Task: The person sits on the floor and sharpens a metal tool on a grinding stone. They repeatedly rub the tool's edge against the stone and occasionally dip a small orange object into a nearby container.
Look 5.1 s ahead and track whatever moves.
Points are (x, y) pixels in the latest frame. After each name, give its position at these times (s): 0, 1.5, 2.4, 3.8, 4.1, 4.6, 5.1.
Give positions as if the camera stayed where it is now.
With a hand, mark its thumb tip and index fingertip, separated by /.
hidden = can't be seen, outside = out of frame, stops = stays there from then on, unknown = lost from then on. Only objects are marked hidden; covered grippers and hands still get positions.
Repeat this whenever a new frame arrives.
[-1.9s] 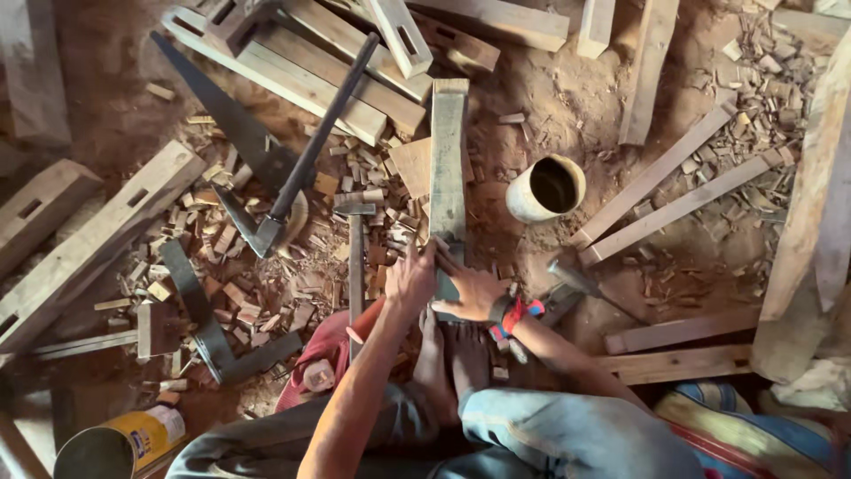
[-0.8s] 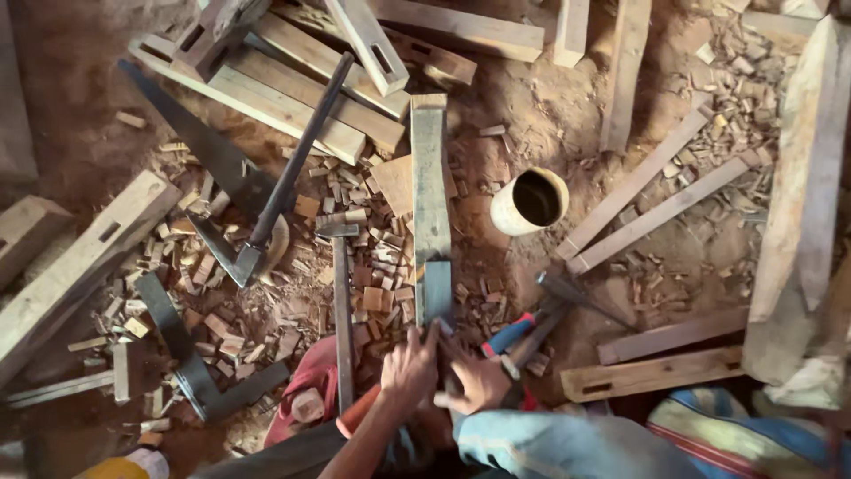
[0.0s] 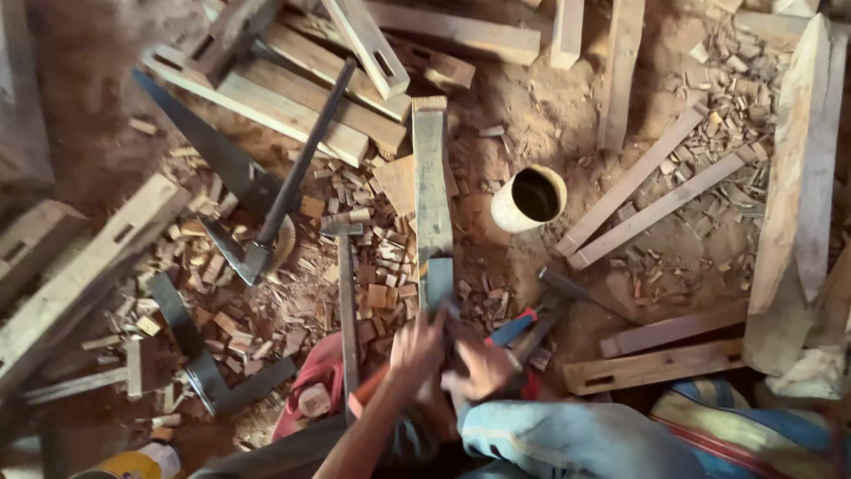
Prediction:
chisel with orange handle: (399, 362) (400, 327) (402, 323) (391, 303) (397, 352) (395, 333) (394, 318)
left hand: (433, 331)/(442, 297) (434, 306)/(439, 275) (440, 302)/(436, 276) (430, 301)/(435, 271) (432, 315)/(435, 281) (429, 310)/(430, 281) (433, 303)/(431, 276)
right hand: (444, 365)/(448, 305) (442, 346)/(449, 290) (448, 350)/(454, 293) (440, 334)/(440, 279) (436, 354)/(441, 295) (438, 347)/(441, 288) (434, 340)/(438, 279)

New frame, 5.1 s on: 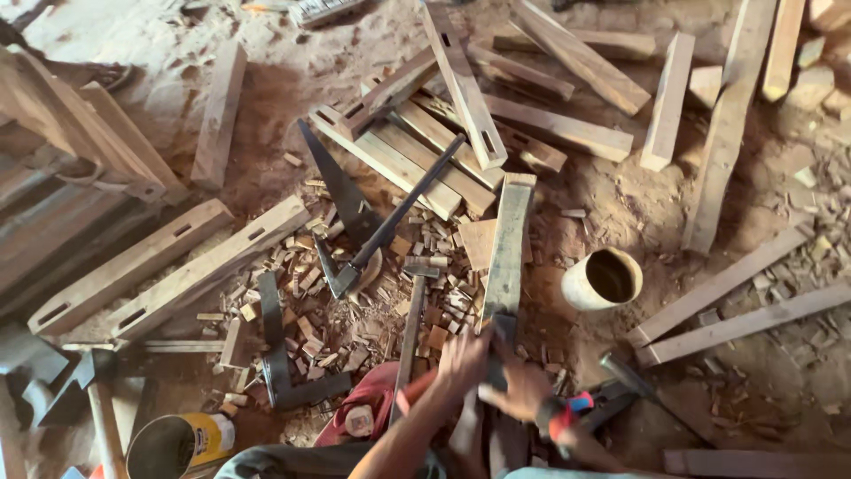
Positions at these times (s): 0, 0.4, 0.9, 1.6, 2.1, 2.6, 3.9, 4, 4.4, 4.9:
chisel with orange handle: (447, 366) (440, 409) (444, 387) (444, 399) (434, 423) (436, 427) (451, 417) (454, 396) (452, 414) (452, 390)
left hand: (487, 362)/(490, 335) (486, 384)/(491, 356) (487, 370)/(493, 341) (490, 381)/(495, 357) (480, 386)/(491, 353) (478, 390)/(487, 356) (489, 382)/(495, 354) (494, 372)/(498, 349) (492, 379)/(499, 349) (493, 369)/(496, 341)
right hand: (481, 398)/(497, 340) (479, 425)/(495, 359) (483, 407)/(499, 344) (482, 415)/(496, 354) (480, 433)/(489, 365) (490, 404)/(491, 354) (489, 428)/(500, 363) (484, 401)/(495, 342) (493, 395)/(505, 345) (487, 410)/(501, 346)

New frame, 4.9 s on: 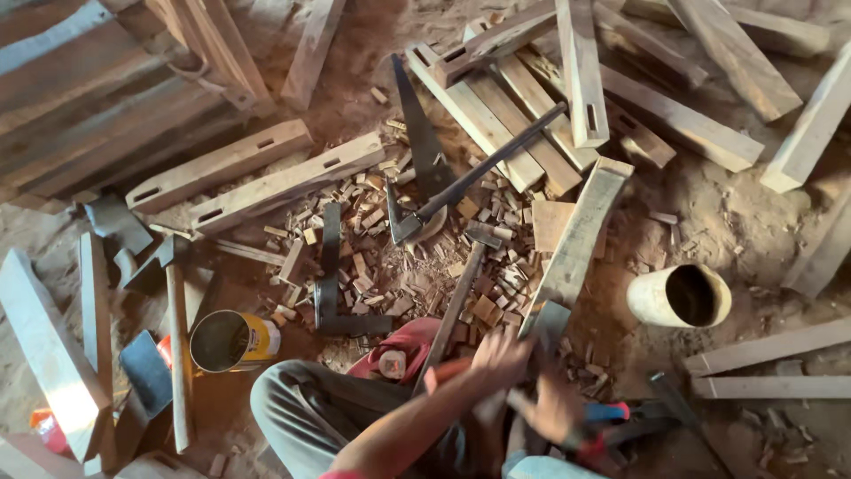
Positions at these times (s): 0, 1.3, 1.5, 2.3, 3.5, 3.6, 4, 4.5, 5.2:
chisel with orange handle: (481, 361) (459, 387) (480, 326) (486, 335) (463, 379) (458, 382) (457, 391) (457, 383) (469, 338)
left hand: (527, 352)/(537, 326) (507, 367)/(523, 338) (516, 338)/(515, 337) (527, 344)/(535, 314) (509, 372)/(526, 345) (504, 368)/(528, 333) (500, 371)/(520, 340) (507, 364)/(522, 333) (510, 344)/(526, 316)
right hand: (512, 389)/(544, 333) (504, 407)/(534, 348) (520, 388)/(541, 343) (507, 364)/(534, 310) (500, 404)/(533, 347) (502, 407)/(535, 349) (501, 399)/(539, 333) (502, 397)/(537, 337) (505, 381)/(529, 329)

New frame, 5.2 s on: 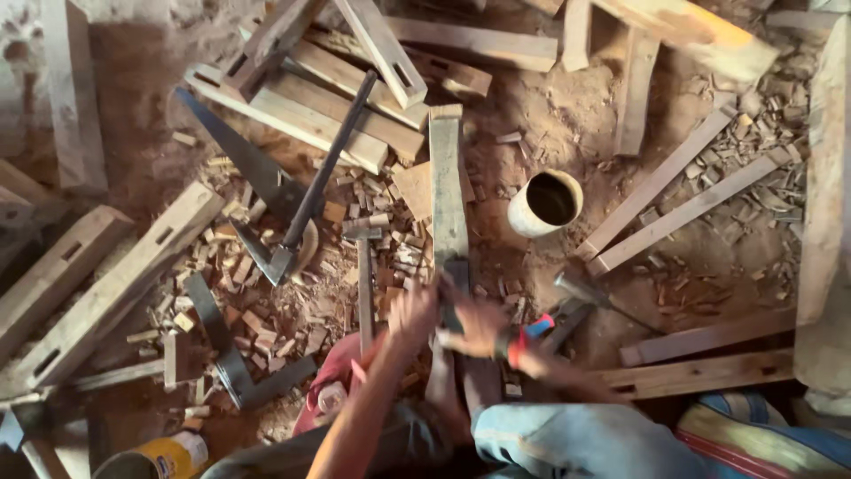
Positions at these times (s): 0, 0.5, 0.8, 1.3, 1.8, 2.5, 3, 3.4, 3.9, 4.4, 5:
chisel with orange handle: (398, 330) (412, 318) (410, 302) (406, 304) (408, 315) (410, 374) (405, 352) (407, 372) (409, 356) (409, 327) (407, 317)
left hand: (437, 314)/(439, 282) (442, 305)/(439, 296) (445, 302)/(443, 277) (446, 292)/(439, 285) (439, 297)/(441, 270) (447, 327)/(446, 296) (440, 312)/(445, 279) (444, 337)/(447, 298) (446, 330)/(450, 296) (447, 305)/(451, 277) (447, 299)/(448, 271)
right hand: (445, 350)/(444, 292) (450, 344)/(453, 297) (450, 335)/(451, 303) (443, 333)/(459, 313) (452, 344)/(445, 285) (452, 366)/(449, 298) (444, 357)/(442, 305) (447, 375)/(451, 303) (452, 361)/(453, 299) (454, 346)/(457, 285) (460, 345)/(465, 282)

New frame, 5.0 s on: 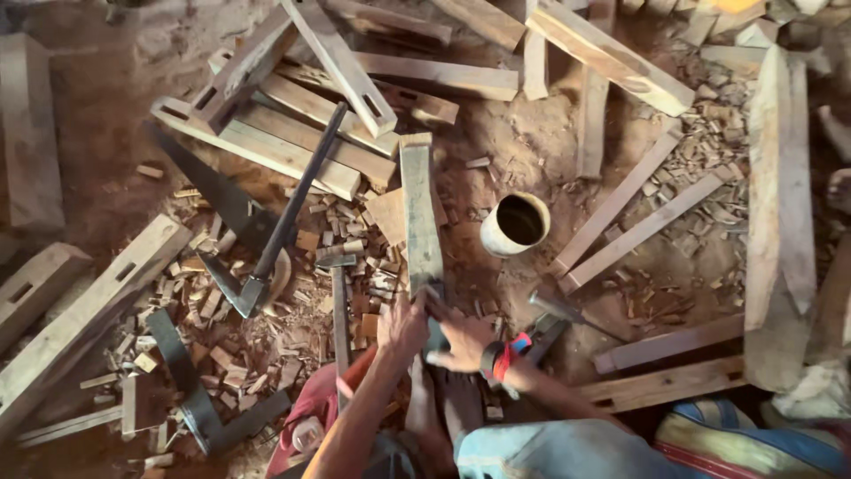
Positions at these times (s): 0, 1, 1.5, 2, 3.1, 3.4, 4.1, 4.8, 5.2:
chisel with orange handle: (384, 343) (389, 391) (390, 408) (407, 327) (443, 301) (485, 216) (452, 232) (443, 262) (436, 265)
left hand: (424, 323)/(424, 295) (427, 354)/(429, 319) (429, 368)/(434, 332) (403, 279)/(425, 280) (455, 292)/(459, 275) (521, 222)/(521, 219) (481, 231)/(493, 223) (465, 255)/(475, 236) (463, 255)/(468, 244)
right hand: (438, 369)/(441, 306) (428, 393)/(430, 323) (433, 394)/(433, 326) (446, 296)/(461, 252) (482, 298)/(485, 280) (422, 375)/(423, 347) (430, 360)/(428, 344) (448, 333)/(449, 319) (471, 324)/(474, 303)

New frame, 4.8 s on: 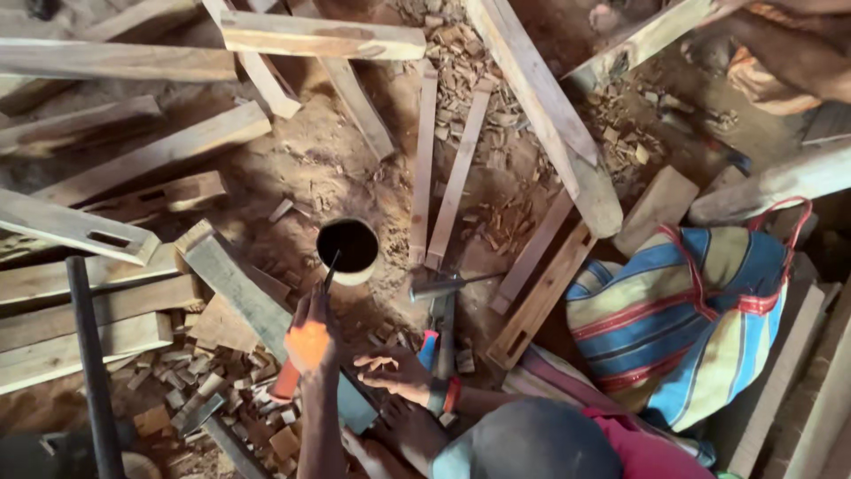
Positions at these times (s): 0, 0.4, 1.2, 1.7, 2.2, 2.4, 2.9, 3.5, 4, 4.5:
chisel with orange handle: (308, 327) (306, 334) (350, 384) (355, 408) (346, 414) (358, 443) (374, 448) (375, 454) (336, 466) (315, 444)
left hand: (325, 305)/(321, 282) (324, 306)/(321, 292) (355, 374)/(352, 363) (350, 381)/(355, 374) (347, 397)/(361, 391) (347, 410)/(366, 403) (350, 412)/(377, 417) (323, 433)/(362, 400) (313, 433)/(311, 408) (336, 391)/(327, 365)
right hand: (364, 378)/(357, 364) (375, 358)/(366, 336) (370, 353)/(365, 343) (363, 412)/(360, 400) (358, 412)/(354, 395) (367, 409)/(357, 397) (378, 404)/(360, 393) (352, 240)/(352, 240) (352, 338)/(330, 352) (378, 383)/(349, 372)

